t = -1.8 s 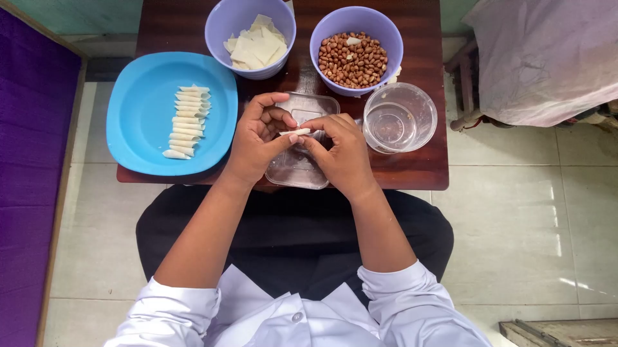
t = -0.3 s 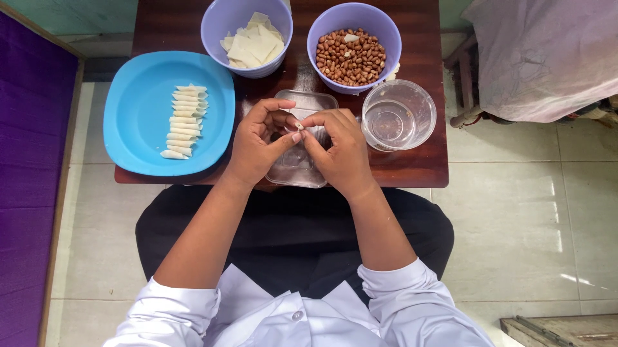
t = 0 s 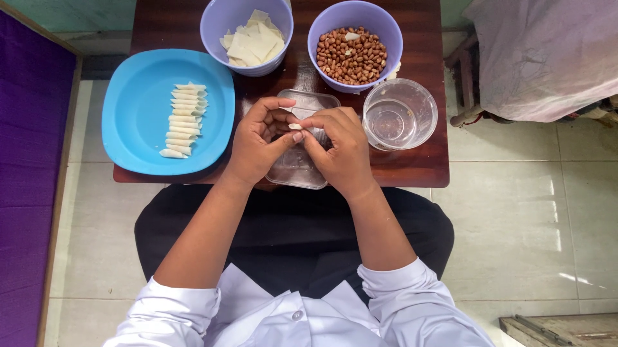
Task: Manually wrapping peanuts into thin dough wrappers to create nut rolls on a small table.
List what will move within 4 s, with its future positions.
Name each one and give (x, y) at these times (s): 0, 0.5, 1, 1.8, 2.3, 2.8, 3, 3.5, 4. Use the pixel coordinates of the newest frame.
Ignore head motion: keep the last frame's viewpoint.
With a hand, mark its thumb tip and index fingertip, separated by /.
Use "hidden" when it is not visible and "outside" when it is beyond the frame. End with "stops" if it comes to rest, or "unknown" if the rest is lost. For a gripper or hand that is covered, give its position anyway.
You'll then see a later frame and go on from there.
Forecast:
thin white dough wrapper roll: (296, 126) (295, 126) (295, 125) (298, 124) (297, 135) (253, 130) (205, 111) hidden hidden
left hand: (305, 136)/(294, 103) (303, 134)/(292, 102) (301, 130)/(292, 103) (302, 133)/(297, 112) (295, 138)/(289, 134) (212, 137)/(208, 133) (149, 115)/(142, 106) (151, 98)/(157, 80) (168, 97)/(175, 84)
right hand: (300, 130)/(302, 126) (300, 128)/(303, 122) (298, 131)/(301, 120) (304, 129)/(304, 125) (305, 134)/(305, 131) (258, 131)/(258, 129) (214, 113)/(216, 111) (208, 77)/(206, 82) (205, 76)/(208, 84)

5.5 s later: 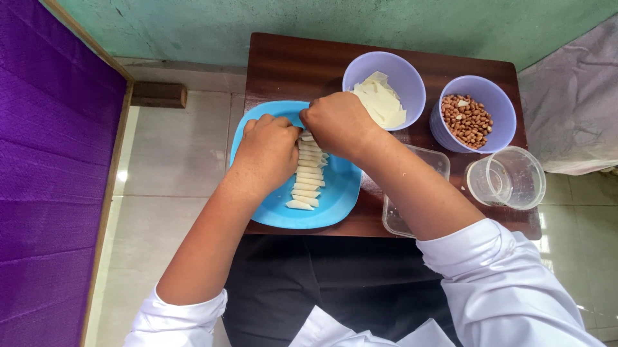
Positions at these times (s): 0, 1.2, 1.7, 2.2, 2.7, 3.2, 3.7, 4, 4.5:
thin white dough wrapper roll: hidden hidden hidden (348, 162) (381, 189) (428, 202) (459, 195) (469, 202) (467, 198)
left hand: (291, 146)/(292, 145) (294, 133)/(291, 133) (299, 130)/(294, 128) (343, 171)/(340, 165) (377, 199)/(374, 192) (426, 214)/(423, 206) (455, 202)/(452, 195) (452, 208)/(464, 202) (459, 201)/(447, 192)
right hand: (320, 122)/(323, 128) (317, 116)/(317, 116) (328, 117)/(325, 114) (353, 182)/(365, 149) (378, 206)/(390, 179) (422, 214)/(437, 194) (459, 209)/(474, 177) (468, 206)/(478, 174) (466, 200)/(477, 171)

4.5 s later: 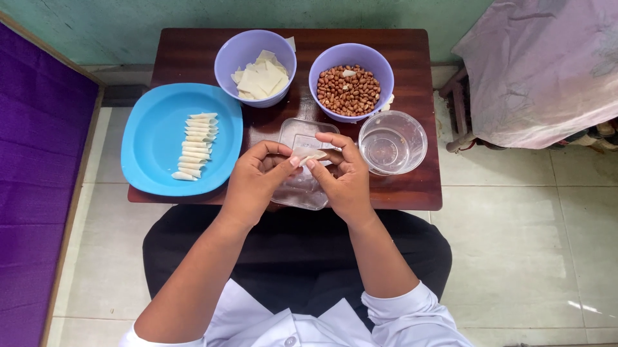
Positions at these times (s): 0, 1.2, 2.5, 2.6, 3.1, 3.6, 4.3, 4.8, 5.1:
thin white dough wrapper roll: (311, 157) (299, 160) (300, 171) (300, 172) (299, 170) (297, 171) (297, 170) (308, 162) (302, 168)
left hand: (298, 159)/(293, 152) (306, 175)/(289, 152) (295, 189)/(296, 157) (296, 190)/(299, 159) (286, 172)/(287, 150) (289, 173)/(280, 132) (289, 175)/(284, 142) (293, 177)/(282, 138) (296, 172)/(285, 139)
right hand: (308, 159)/(319, 130) (304, 166)/(316, 133) (303, 170)/(316, 130) (303, 168)/(318, 131) (306, 164)/(323, 127) (300, 170)/(314, 129) (295, 176)/(304, 132) (308, 167)/(311, 142) (302, 169)/(303, 157)

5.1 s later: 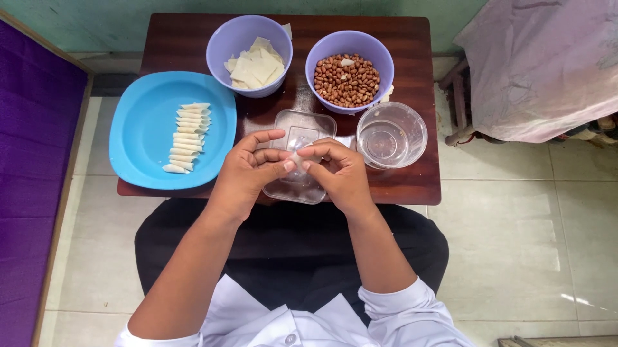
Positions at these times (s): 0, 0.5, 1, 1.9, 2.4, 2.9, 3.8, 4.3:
thin white dough wrapper roll: (298, 162) (293, 168) (296, 159) (303, 155) (316, 149) (322, 142) (335, 127) (308, 156)
left hand: (293, 167)/(282, 132) (291, 171)/(286, 132) (281, 153)/(274, 130) (294, 171)/(293, 157) (311, 119)/(312, 107) (330, 96)/(331, 94) (328, 130)/(327, 98) (300, 161)/(290, 138)
right hand: (299, 164)/(300, 151) (290, 175)/(292, 150) (298, 163)/(299, 143) (306, 154)/(299, 143) (311, 152)/(311, 146) (368, 89)/(357, 76) (340, 126)/(335, 128) (316, 158)/(322, 145)

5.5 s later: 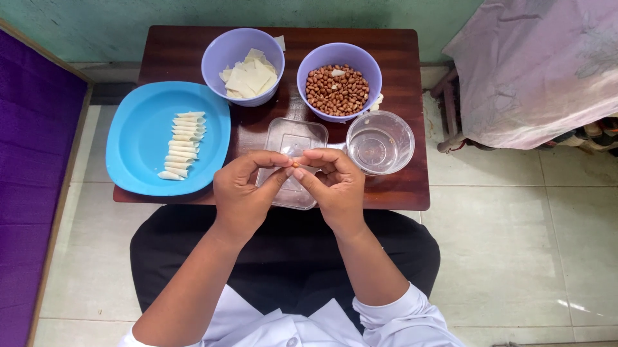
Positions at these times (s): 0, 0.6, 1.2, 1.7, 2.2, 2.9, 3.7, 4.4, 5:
thin white dough wrapper roll: (295, 162) (297, 164) (298, 166) (301, 167) (298, 168) (296, 171) (291, 175) (294, 166) (295, 165)
left hand: (296, 169)/(288, 159) (294, 162)/(286, 143) (296, 172)/(287, 143) (293, 166)/(278, 138) (294, 170)/(284, 146) (294, 173)/(294, 150) (294, 184)/(290, 142) (290, 175)/(286, 142) (294, 174)/(288, 144)
right hand: (292, 171)/(305, 151) (298, 171)/(308, 154) (295, 174)/(304, 155) (298, 171)/(310, 148) (299, 172)/(304, 148) (297, 172)/(302, 149) (301, 165)/(309, 150) (300, 166)/(319, 142) (300, 168)/(323, 145)

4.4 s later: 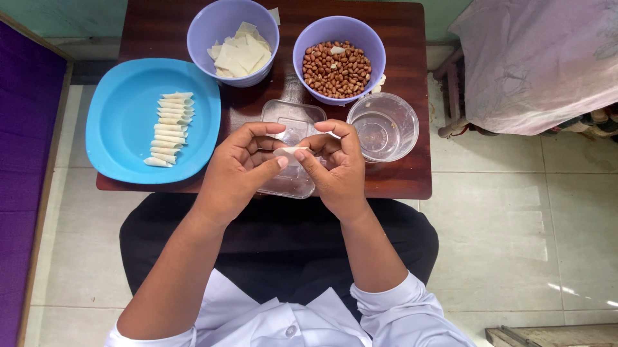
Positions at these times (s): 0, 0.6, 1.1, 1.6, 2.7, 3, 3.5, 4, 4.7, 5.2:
right hand: (297, 152)/(318, 126) (297, 154)/(322, 130) (293, 158)/(316, 133) (297, 155)/(315, 132) (297, 157)/(328, 132) (298, 159)/(324, 131) (290, 164)/(319, 131) stops

